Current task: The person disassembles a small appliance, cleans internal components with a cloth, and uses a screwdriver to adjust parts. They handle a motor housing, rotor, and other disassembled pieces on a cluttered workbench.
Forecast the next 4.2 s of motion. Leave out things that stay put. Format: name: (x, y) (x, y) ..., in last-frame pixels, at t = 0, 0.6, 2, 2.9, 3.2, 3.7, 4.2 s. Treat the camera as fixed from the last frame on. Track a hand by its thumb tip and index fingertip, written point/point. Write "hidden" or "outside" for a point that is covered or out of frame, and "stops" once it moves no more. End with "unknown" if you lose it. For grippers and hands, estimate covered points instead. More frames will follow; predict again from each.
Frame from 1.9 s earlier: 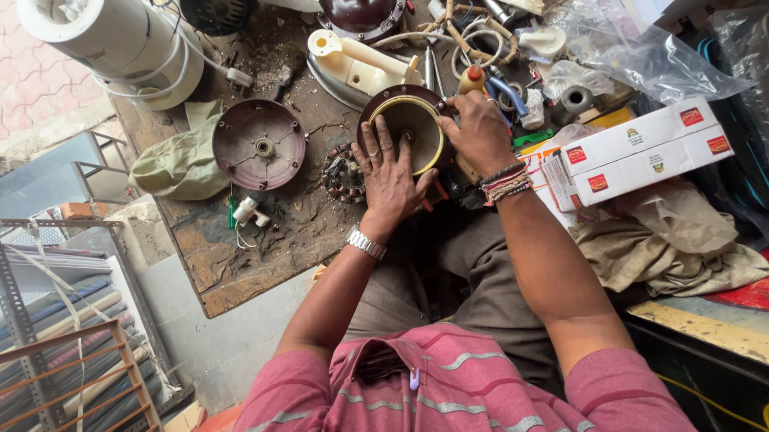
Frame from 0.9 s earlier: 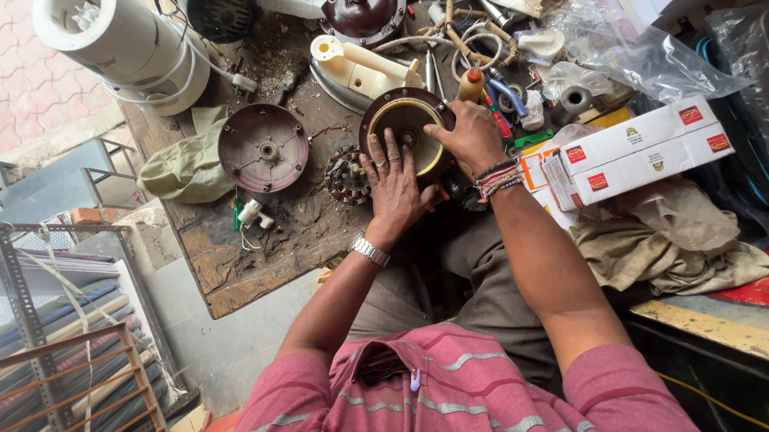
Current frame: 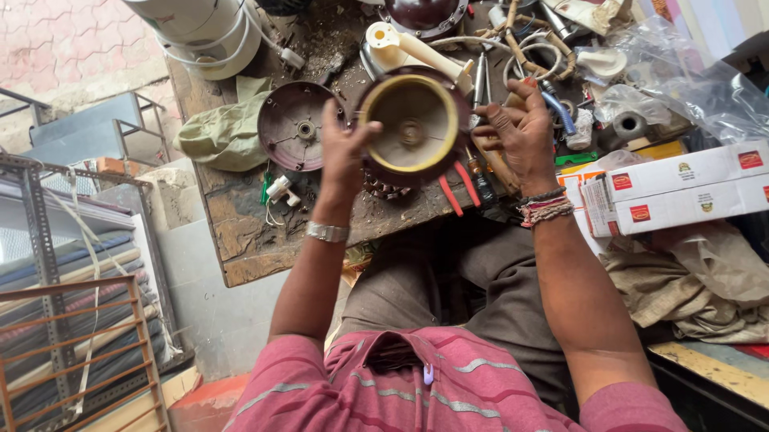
motor housing with yellow rotor ring: (411, 125) (208, 136) (222, 139) stops
shallow maroon motor cover: (300, 126) (300, 126) (316, 78) (256, 116) (303, 147) (390, 158) (403, 163)
round wound motor stator: (387, 187) (387, 187) (387, 187) (373, 154) (370, 98) (366, 105) (366, 105)
oil squeeze bottle with red cap: (521, 95) (521, 95) (521, 95) (521, 95) (521, 95) (513, 90) (505, 96)
left hand: (379, 121)/(329, 94) (190, 149)/(177, 162) (279, 95)/(280, 92) (251, 139)/(171, 104) (312, 178)/(276, 150) (398, 209)/(414, 191) (416, 187)/(398, 165)
right hand: (493, 110)/(506, 88) (466, 127)/(483, 90) (469, 125)/(483, 90) (373, 144)/(378, 143) (367, 102)/(369, 92) (511, 100)/(543, 68) (491, 113)/(514, 84)

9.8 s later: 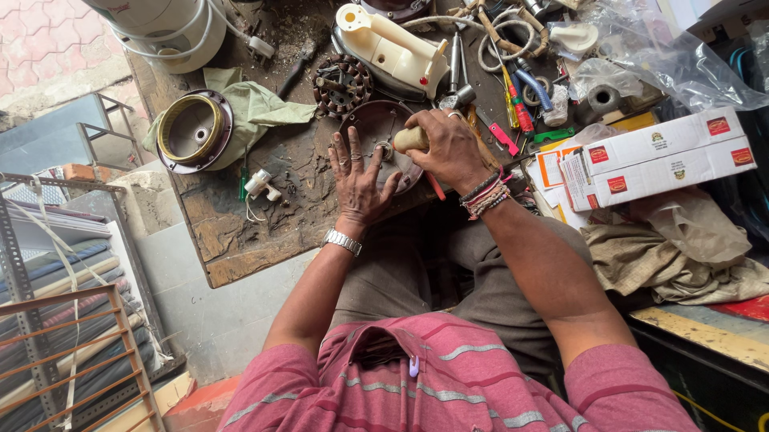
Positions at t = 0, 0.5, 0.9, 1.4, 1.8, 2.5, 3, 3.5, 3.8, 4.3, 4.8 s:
oil squeeze bottle with red cap: (410, 139) (410, 139) (410, 139) (410, 141) (410, 140) (437, 120) (413, 138) stops
right hand: (407, 153)/(411, 127) (407, 153)/(411, 127) (407, 153)/(412, 127) (406, 154)/(411, 128) (406, 153)/(411, 128) (431, 133)/(445, 103) (410, 152)/(416, 126) stops

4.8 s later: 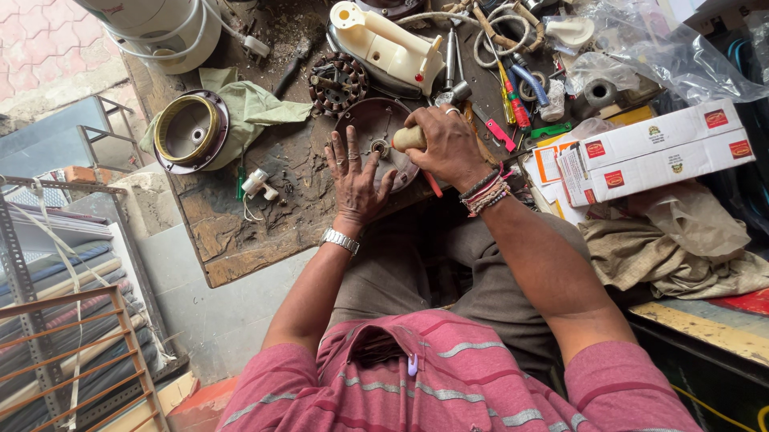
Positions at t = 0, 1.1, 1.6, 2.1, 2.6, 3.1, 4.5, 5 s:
shallow maroon motor cover: (379, 145) (382, 144) (380, 150) (379, 152) (380, 146) (382, 147) (361, 144) (361, 144)
oil squeeze bottle with red cap: (408, 138) (489, 74) (499, 75) (489, 84) (489, 82) hidden (498, 78) (498, 78)
beige cloth rag: (667, 260) (667, 260) (667, 260) (667, 260) (667, 260) (667, 260) (679, 257) (689, 249)
left hand: (392, 171)/(378, 151) (393, 170)/(380, 149) (393, 168)/(380, 148) (393, 169)/(378, 150) (407, 189)/(378, 140) (407, 189)/(381, 144) (361, 171)/(313, 152) (363, 174)/(315, 156)
right hand: (408, 151)/(411, 125) (485, 88)/(507, 51) (483, 80)/(504, 48) (470, 88)/(485, 62) (467, 89)/(478, 66) (463, 89)/(473, 68) (691, 254)/outside (686, 270)/(694, 260)

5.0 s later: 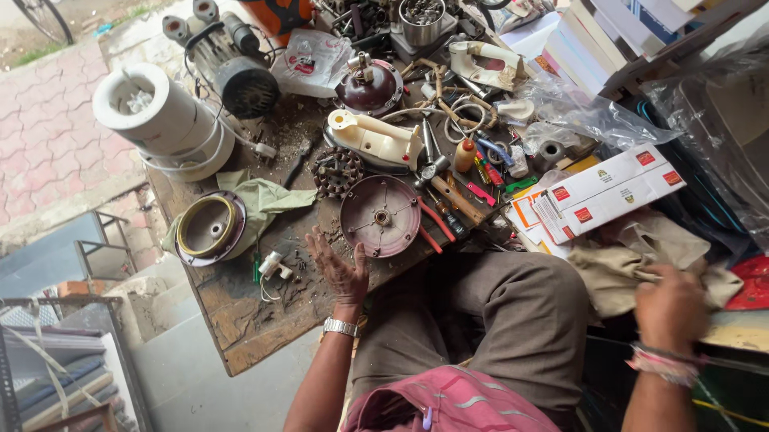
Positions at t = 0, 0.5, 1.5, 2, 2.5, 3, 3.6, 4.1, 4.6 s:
shallow maroon motor cover: (381, 216) (381, 216) (381, 216) (381, 216) (381, 216) (381, 216) (373, 207) (367, 207) (292, 224)
beige cloth rag: (643, 266) (377, 245) (359, 237) (343, 229) (399, 242) (453, 258) (651, 266) stops
left hand: (360, 244)/(319, 233) (395, 254)/(401, 227) (328, 231)/(356, 222) (326, 236)/(335, 233) (364, 234)/(395, 221) (431, 280)/(433, 275) (381, 261)/(370, 235) (381, 254)/(385, 243) (251, 239)/(250, 232)
right hand: (648, 285)/(651, 276) (394, 255)/(378, 219) (373, 275)/(349, 253) (488, 182)/(484, 156) (394, 225)/(388, 213) (451, 252)/(441, 228) (475, 160)/(477, 149) (446, 172)/(445, 165) (440, 177)/(439, 170)

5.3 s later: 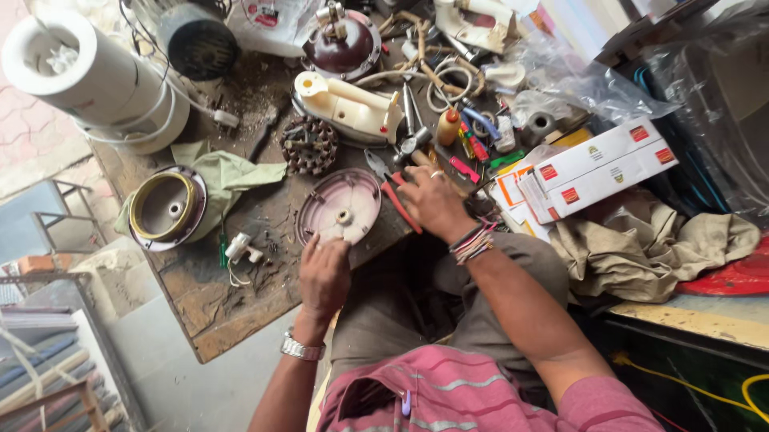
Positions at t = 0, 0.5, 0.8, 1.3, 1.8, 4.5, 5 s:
shallow maroon motor cover: (340, 210) (354, 210) stops
red-handled pliers: (394, 192) (394, 178) (409, 197) stops
left hand: (343, 251)/(347, 244) (370, 257)/(358, 221) (381, 255)/(354, 218) (381, 255)/(351, 215) (380, 261)/(346, 220) (365, 282)/(338, 241) (376, 271)/(338, 228)
right hand: (405, 202)/(400, 187) (407, 197)/(394, 175) (485, 196)/(483, 173) (759, 296)/outside unknown

